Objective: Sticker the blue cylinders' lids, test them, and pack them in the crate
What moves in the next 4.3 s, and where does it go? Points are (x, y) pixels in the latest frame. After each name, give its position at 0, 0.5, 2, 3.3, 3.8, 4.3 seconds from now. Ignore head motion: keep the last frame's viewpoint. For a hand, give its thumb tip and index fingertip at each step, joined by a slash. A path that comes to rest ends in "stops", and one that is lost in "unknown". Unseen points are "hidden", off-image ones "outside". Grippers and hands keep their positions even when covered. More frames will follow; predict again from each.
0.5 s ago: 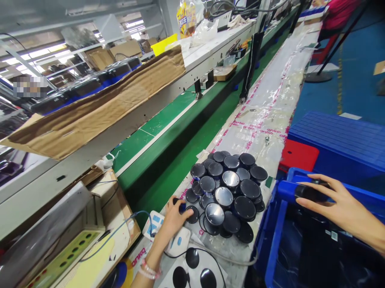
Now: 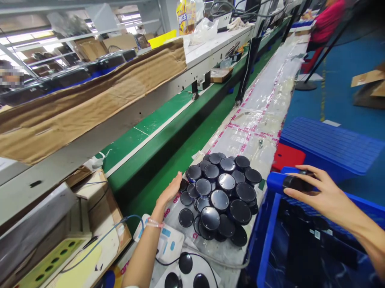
blue cylinders with black lids (second bunch): (290, 182) (180, 209) hidden hidden hidden hidden
blue cylinders with black lids (third bunch): hidden hidden (277, 206) hidden (186, 256) (189, 217)
blue cylinders with black lids (fourth bunch): hidden hidden (318, 226) hidden (256, 166) (243, 167)
right hand: (285, 188)/(286, 179) (187, 238)/(178, 211) (306, 224)/(311, 215) unknown

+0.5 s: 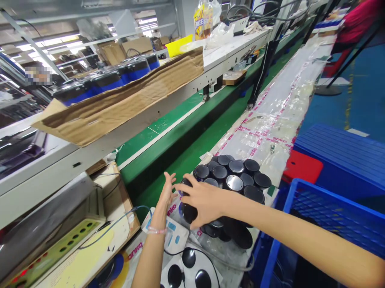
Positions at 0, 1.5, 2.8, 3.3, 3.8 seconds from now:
blue cylinders with black lids (third bunch): hidden (286, 215) hidden (191, 247) (196, 212)
blue cylinders with black lids (fourth bunch): hidden (332, 241) hidden (266, 170) (252, 170)
right hand: (193, 230)/(186, 205) (318, 237)/(325, 228) unknown

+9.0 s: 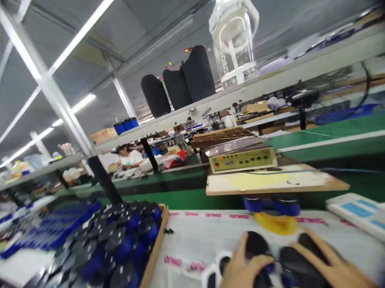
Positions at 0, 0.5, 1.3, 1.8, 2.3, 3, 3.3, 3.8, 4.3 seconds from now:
blue cylinder with black lid: (263, 277) outside outside outside outside stops
blue cylinder with black lid: (257, 248) (250, 253) (255, 255) stops
left hand: outside/(262, 260) (229, 257)/(238, 248) (222, 259)/(222, 253) outside/(239, 284) unknown

